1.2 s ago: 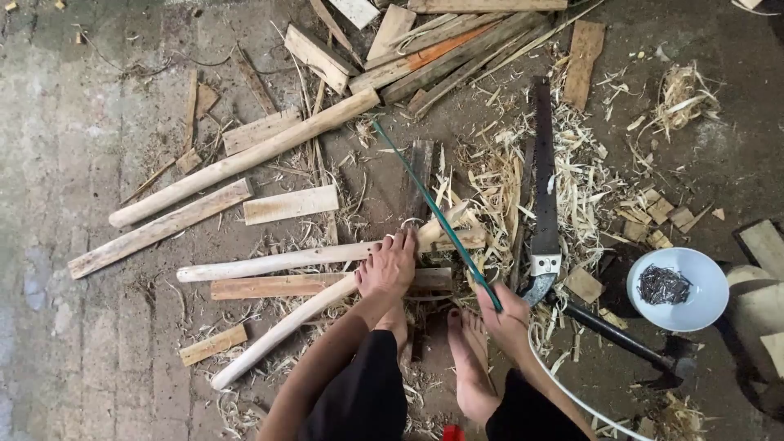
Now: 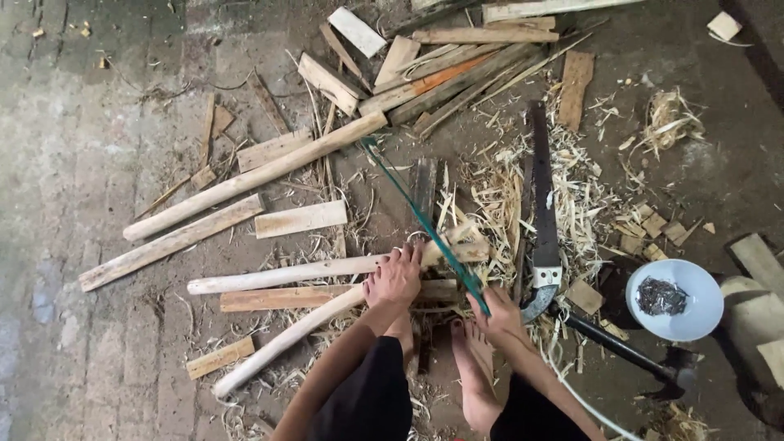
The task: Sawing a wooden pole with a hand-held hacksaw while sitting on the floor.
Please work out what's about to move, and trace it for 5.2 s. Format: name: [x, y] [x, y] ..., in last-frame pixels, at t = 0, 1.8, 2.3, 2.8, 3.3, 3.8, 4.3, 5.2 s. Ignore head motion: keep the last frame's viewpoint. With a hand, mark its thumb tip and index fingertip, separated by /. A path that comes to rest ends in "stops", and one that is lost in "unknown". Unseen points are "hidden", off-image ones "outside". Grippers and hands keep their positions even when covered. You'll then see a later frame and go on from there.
green hacksaw: [428, 228] [469, 269] [466, 265] [451, 259] [443, 228] [447, 264] [433, 255] [442, 267]
left hand: [412, 265]/[420, 243] [420, 259]/[417, 249] [410, 278]/[415, 252] [418, 274]/[413, 256] [406, 280]/[409, 264] [407, 272]/[410, 256] [405, 283]/[401, 255] [407, 266]/[404, 253]
right hand: [470, 297]/[477, 297] [464, 332]/[462, 327] [483, 329]/[496, 333] [476, 327]/[488, 326] [471, 293]/[480, 305] [489, 348]/[481, 343] [448, 322]/[459, 310] [457, 315]/[470, 312]

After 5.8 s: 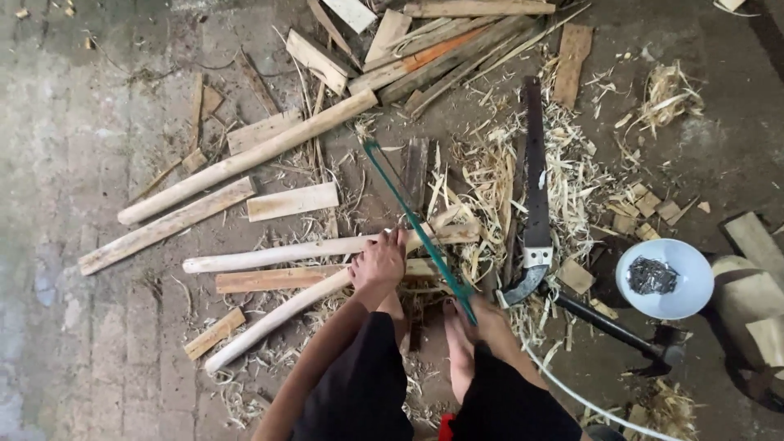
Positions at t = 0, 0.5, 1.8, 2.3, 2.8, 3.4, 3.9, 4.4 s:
green hacksaw: [420, 233] [427, 239] [436, 260] [439, 261] [427, 256] [409, 226] [409, 229] [407, 213]
left hand: [394, 253]/[391, 241] [396, 256]/[394, 244] [400, 256]/[406, 235] [401, 265]/[400, 239] stops
right hand: [441, 286]/[454, 286] [451, 312]/[462, 304] [450, 315]/[452, 319] [444, 328]/[451, 317] [445, 320]/[453, 309] [444, 308]/[455, 301] [450, 305]/[457, 302] [443, 293]/[454, 294]

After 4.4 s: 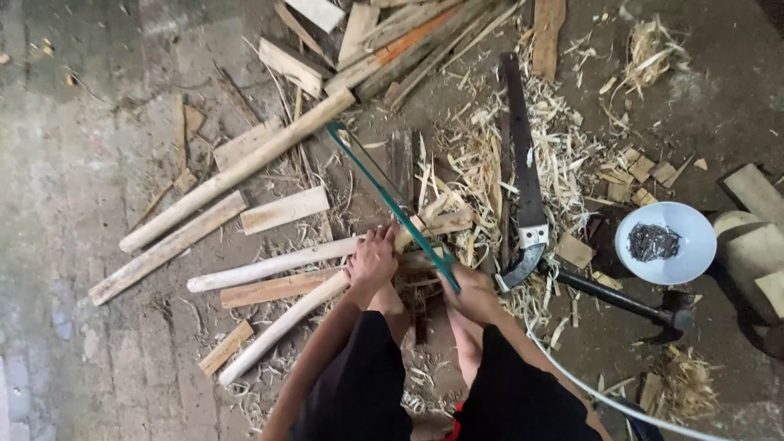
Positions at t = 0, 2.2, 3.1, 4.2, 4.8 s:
green hacksaw: [394, 209] [414, 245] [401, 219] [427, 249] [413, 236]
right hand: [438, 286]/[450, 286] [488, 291]/[498, 299] [443, 290]/[452, 293] [466, 320]/[473, 320] [457, 313]/[465, 306]

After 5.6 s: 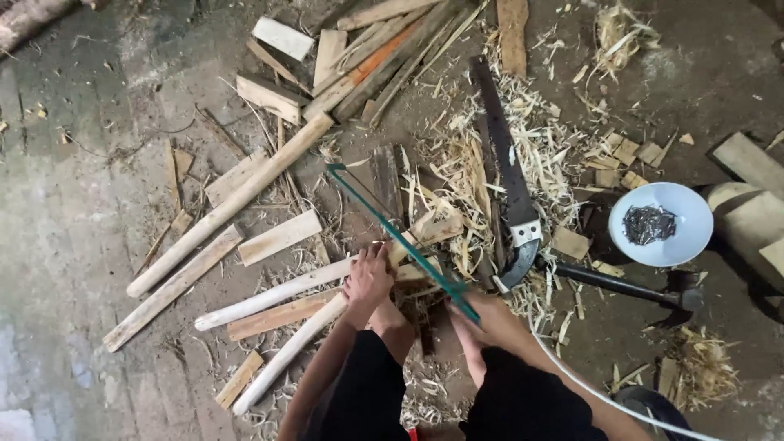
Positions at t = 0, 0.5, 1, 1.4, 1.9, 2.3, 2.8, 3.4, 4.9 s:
green hacksaw: [403, 243] [401, 245] [408, 249] [378, 229] [386, 233] [381, 236] [378, 228] [384, 231] [369, 238]
right hand: [452, 316]/[462, 314] [452, 313]/[462, 309] [460, 318]/[464, 317] [435, 301]/[443, 294] [442, 309]/[446, 298] [438, 308]/[447, 303] [435, 298]/[446, 299] [442, 300]/[450, 301] [435, 308]/[441, 302]

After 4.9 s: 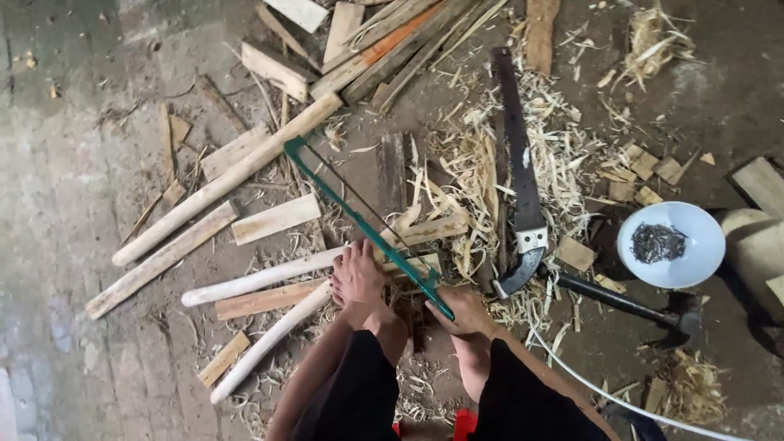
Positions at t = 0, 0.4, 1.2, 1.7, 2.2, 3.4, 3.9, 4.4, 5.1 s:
green hacksaw: [369, 230] [392, 235] [387, 236] [415, 233] [387, 222] [415, 247] [404, 239] [421, 251] [417, 243]
right hand: [432, 307]/[438, 302] [436, 302]/[441, 317] [430, 308]/[437, 313] [468, 307]/[466, 310] [425, 288]/[428, 294] [456, 315]/[463, 325] [450, 308]/[449, 309] [461, 319]/[457, 322] [479, 314]/[477, 329]

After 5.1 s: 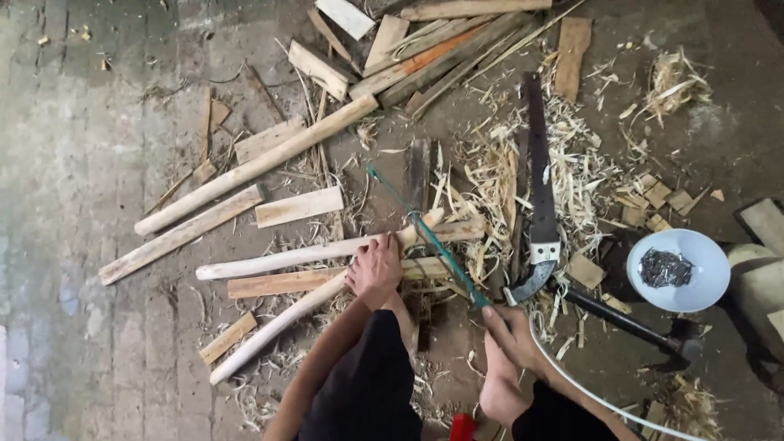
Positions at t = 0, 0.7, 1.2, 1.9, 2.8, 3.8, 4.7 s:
green hacksaw: [437, 246] [413, 251] [433, 257] [448, 267] [426, 256] [420, 239] [411, 221]
left hand: [394, 251]/[387, 248] [395, 271]/[386, 251] [398, 261]/[395, 250] [397, 253]/[391, 251] [392, 251]/[380, 246] [397, 248]/[387, 253] [390, 263]/[389, 258]
right hand: [490, 317]/[484, 335] [443, 326]/[444, 339] [478, 332]/[470, 330] [488, 345]/[487, 347] [467, 330]/[467, 328] [460, 309]/[455, 313] [442, 282]/[452, 290]

